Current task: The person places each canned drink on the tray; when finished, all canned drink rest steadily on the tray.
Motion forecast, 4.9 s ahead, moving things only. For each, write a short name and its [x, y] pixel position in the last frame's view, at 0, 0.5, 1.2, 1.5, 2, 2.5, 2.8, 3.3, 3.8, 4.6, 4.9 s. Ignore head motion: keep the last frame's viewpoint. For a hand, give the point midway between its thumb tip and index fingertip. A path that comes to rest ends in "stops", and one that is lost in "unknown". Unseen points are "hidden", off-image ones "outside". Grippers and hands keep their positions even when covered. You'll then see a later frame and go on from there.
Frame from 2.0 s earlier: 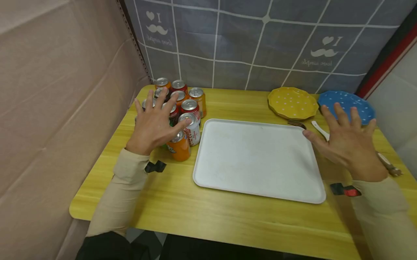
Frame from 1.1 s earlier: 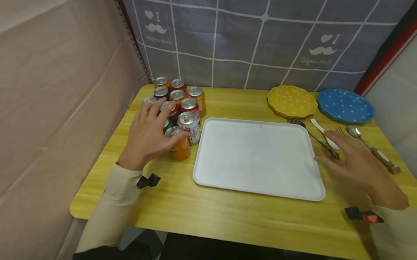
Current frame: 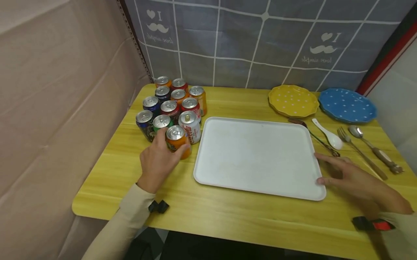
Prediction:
orange Fanta can: [178, 142] [180, 145] [215, 143] [239, 133] [283, 128] [298, 127] [301, 126] stops
left hand: [177, 138] [179, 141] [214, 137] [241, 126] [289, 122] [306, 121] [309, 120] [310, 119] [291, 100] [191, 115] [190, 120]

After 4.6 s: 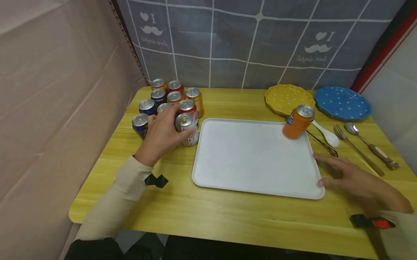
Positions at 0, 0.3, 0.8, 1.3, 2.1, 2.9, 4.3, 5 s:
silver Diet Coke can: [188, 130] [188, 131] [189, 131] [210, 126] [266, 122] [276, 122] stops
left hand: [188, 116] [187, 121] [189, 125] [212, 117] [272, 116] [282, 114] [162, 125] [170, 129]

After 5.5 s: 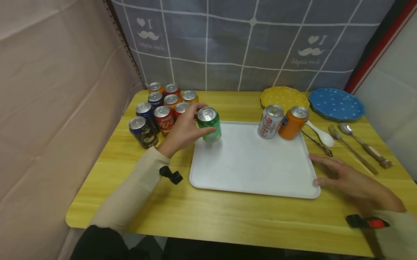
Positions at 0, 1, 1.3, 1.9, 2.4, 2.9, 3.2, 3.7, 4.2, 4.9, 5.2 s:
green Sprite can: [209, 125] [245, 120] [248, 120] stops
red cola can with blue label: [182, 110] [182, 110] [182, 110] [182, 110] [182, 110] [186, 117] [187, 117] [188, 121] [192, 116] [223, 121] [227, 122]
left hand: [211, 117] [249, 114] [252, 114] [248, 110] [196, 106] [184, 108] [184, 111] [187, 115] [193, 108] [224, 113] [229, 115]

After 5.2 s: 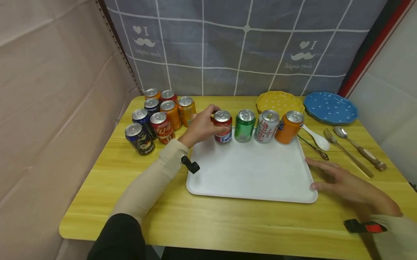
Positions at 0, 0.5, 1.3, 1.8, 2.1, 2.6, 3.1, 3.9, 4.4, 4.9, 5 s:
yellow-orange soda can: [187, 110] [187, 110] [187, 110] [187, 110] [187, 110] [187, 110] [187, 110] [191, 111] [199, 130] [204, 127] [204, 126]
left hand: [225, 119] [227, 119] [232, 118] [226, 117] [217, 118] [191, 98] [190, 101] [193, 105] [205, 123] [209, 120] [208, 120]

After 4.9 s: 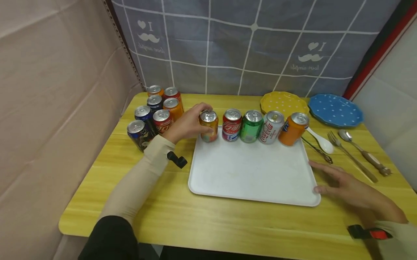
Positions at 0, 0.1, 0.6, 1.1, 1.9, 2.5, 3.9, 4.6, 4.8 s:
dark blue soda can: [139, 134] [139, 134] [139, 134] [139, 134] [139, 134] [141, 136] [210, 144] [275, 152] [282, 151]
left hand: [212, 120] [212, 119] [212, 117] [208, 113] [146, 125] [137, 128] [212, 140] [280, 148] [289, 147]

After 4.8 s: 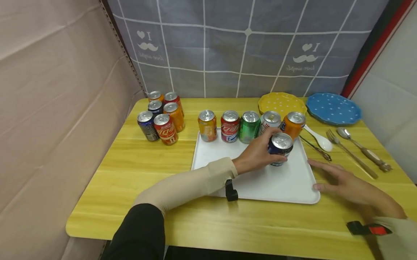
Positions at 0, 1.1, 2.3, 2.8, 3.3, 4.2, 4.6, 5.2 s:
dark blue soda can: [280, 149] [290, 142] [285, 141] stops
red Coca-Cola can: [166, 129] [166, 129] [166, 129] [166, 129] [163, 129] [166, 129] [170, 130] [206, 138]
left hand: [285, 145] [296, 137] [265, 146] [195, 119] [163, 117] [165, 121] [170, 122] [209, 131]

